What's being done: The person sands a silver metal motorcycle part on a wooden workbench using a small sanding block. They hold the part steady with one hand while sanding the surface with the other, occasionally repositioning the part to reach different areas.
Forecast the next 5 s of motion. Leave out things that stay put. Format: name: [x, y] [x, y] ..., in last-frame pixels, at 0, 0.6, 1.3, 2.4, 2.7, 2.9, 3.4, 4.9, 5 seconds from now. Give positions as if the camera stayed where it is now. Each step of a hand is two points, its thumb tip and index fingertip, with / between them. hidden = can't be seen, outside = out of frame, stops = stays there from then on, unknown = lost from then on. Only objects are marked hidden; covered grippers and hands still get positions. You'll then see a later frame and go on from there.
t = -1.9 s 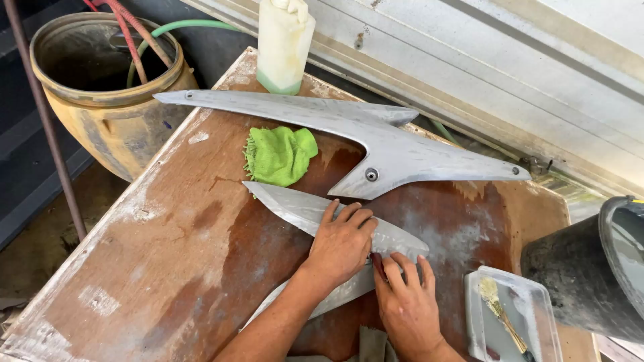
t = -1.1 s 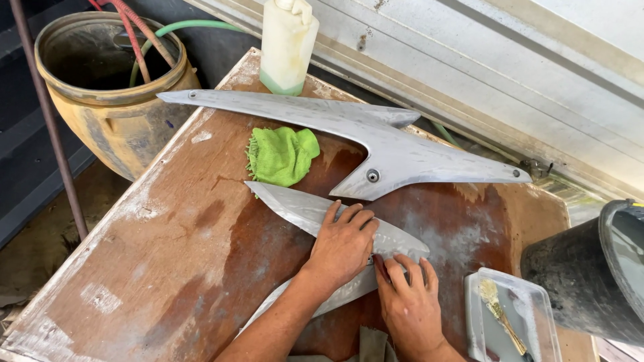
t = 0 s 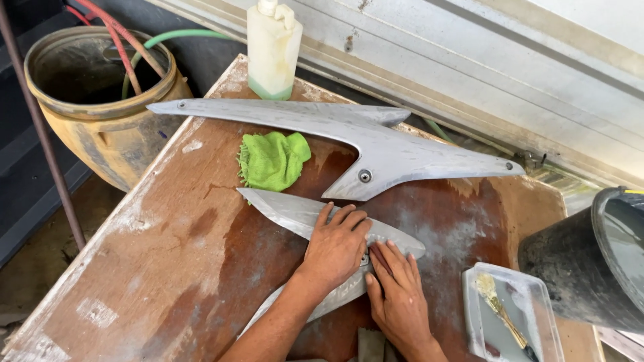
dark red sanding block: [376, 255] [375, 246] [374, 275] [400, 264] [400, 271] [418, 261] [380, 283] [402, 284] [401, 280]
small triangular silver motorcycle panel: [343, 245] [343, 245] [343, 246] [354, 246] [356, 247] [356, 248] [351, 247] [348, 252] [347, 251]
left hand: [361, 237]/[367, 222] [361, 238]/[366, 222] [369, 243]/[370, 224] [382, 254]/[375, 225] [385, 252]/[378, 228] [376, 246]/[379, 228] [366, 237]/[376, 222] [361, 232]/[371, 222] [361, 234]/[370, 222]
right hand: [369, 277]/[370, 251] [375, 266]/[372, 240] [371, 299]/[370, 273] [396, 292]/[398, 258] [396, 299]/[398, 265] [409, 286]/[421, 254] [372, 302]/[377, 279] [396, 293]/[395, 285] [399, 292]/[398, 274]

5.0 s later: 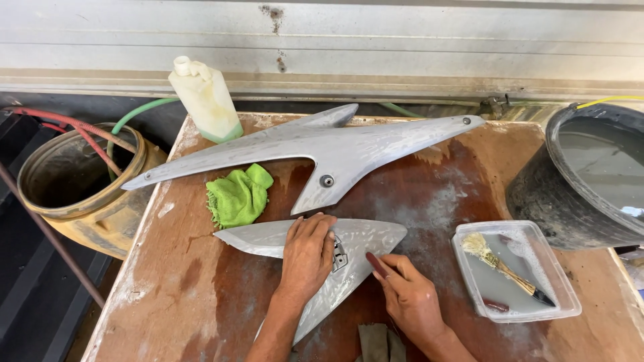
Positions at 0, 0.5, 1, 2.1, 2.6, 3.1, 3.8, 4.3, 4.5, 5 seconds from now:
dark red sanding block: [377, 265] [408, 258] hidden [344, 294] [356, 276] [346, 277] [350, 278] [358, 273] [344, 294] [375, 254]
left hand: [329, 236]/[334, 222] [345, 246]/[341, 230] [340, 243]/[341, 231] [315, 239]/[319, 223] stops
right hand: [380, 277]/[373, 261] [403, 269]/[401, 256] [492, 271]/[512, 287] [345, 309]/[337, 291] [355, 289]/[352, 274] [352, 288]/[337, 274] [360, 288]/[344, 272] [358, 288]/[353, 269] [344, 310]/[339, 289] [372, 269]/[369, 247]

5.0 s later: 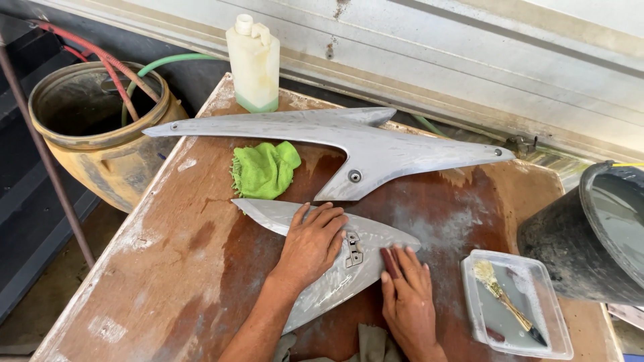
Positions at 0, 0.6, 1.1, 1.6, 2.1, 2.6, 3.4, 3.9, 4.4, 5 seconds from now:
dark red sanding block: [390, 263] [379, 277] [408, 259] [406, 258] [378, 262] [383, 254] [412, 255] [410, 259] [392, 255] [387, 246]
right hand: [383, 278]/[386, 255] [374, 293]/[373, 265] [401, 274]/[401, 271] [399, 272]/[398, 264] [372, 278]/[375, 255] [379, 267]/[376, 262] [405, 266]/[409, 253] [403, 272]/[401, 271] [387, 270]/[388, 257] [381, 258]/[381, 270]

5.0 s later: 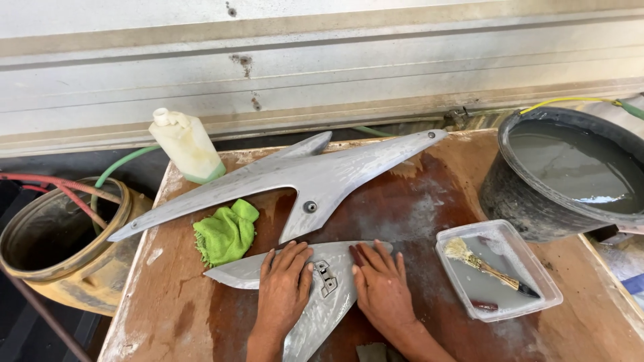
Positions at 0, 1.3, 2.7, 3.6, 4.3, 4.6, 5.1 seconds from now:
dark red sanding block: [358, 258] [384, 248] [350, 283] [338, 300] [344, 282] [347, 283] [347, 294]
right hand: [356, 273]/[362, 283] [382, 259]/[383, 256] [351, 300]/[345, 286] [341, 318]/[333, 296] [345, 297]/[338, 284] [349, 298]/[339, 278] [350, 314]/[342, 292]

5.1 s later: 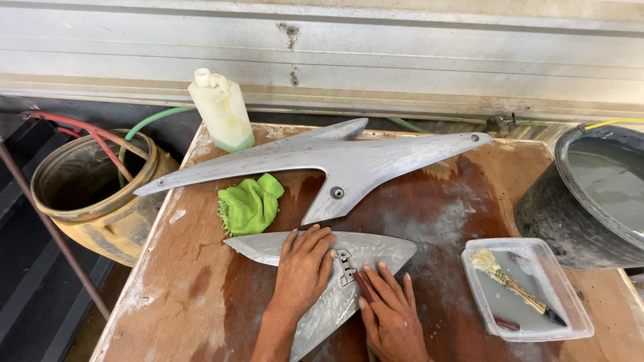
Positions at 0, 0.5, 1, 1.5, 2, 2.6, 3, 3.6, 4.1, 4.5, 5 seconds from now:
dark red sanding block: [364, 287] [364, 281] [346, 287] [344, 291] [344, 294] [365, 264] [346, 295] [354, 240] [348, 251] [355, 258] [358, 253]
right hand: [364, 306]/[360, 283] [363, 298]/[357, 280] [349, 302]/[341, 283] [345, 307]/[340, 287] [344, 312]/[339, 290] [362, 280]/[357, 264] [349, 310]/[340, 289] [352, 256]/[351, 246] [351, 267]/[347, 261] [356, 273]/[352, 267] [361, 270]/[350, 254]

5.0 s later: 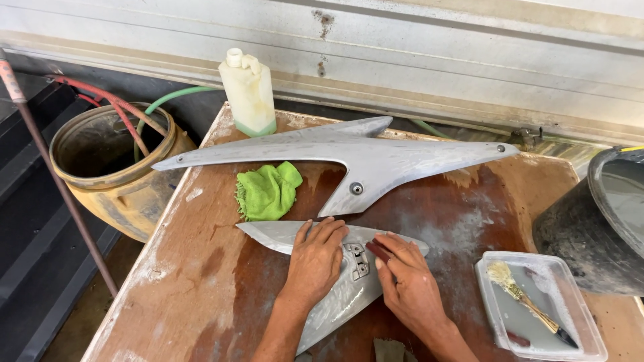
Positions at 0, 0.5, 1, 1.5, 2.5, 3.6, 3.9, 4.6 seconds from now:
dark red sanding block: [378, 251] [374, 258] [373, 250] [389, 270] [354, 281] [337, 305] [339, 300] [343, 314]
left hand: [338, 249]/[345, 231] [337, 248]/[345, 230] [336, 249]/[343, 230] [337, 248]/[344, 229] [336, 247]/[343, 228] [326, 236]/[326, 221] [326, 235]/[326, 219] [331, 236]/[330, 224]
right hand: [379, 269]/[370, 251] [379, 273]/[370, 256] [381, 262]/[371, 250] [386, 280]/[383, 268] [350, 293]/[355, 298] [336, 320]/[330, 305] [335, 315]/[331, 311] [342, 330]/[335, 308]

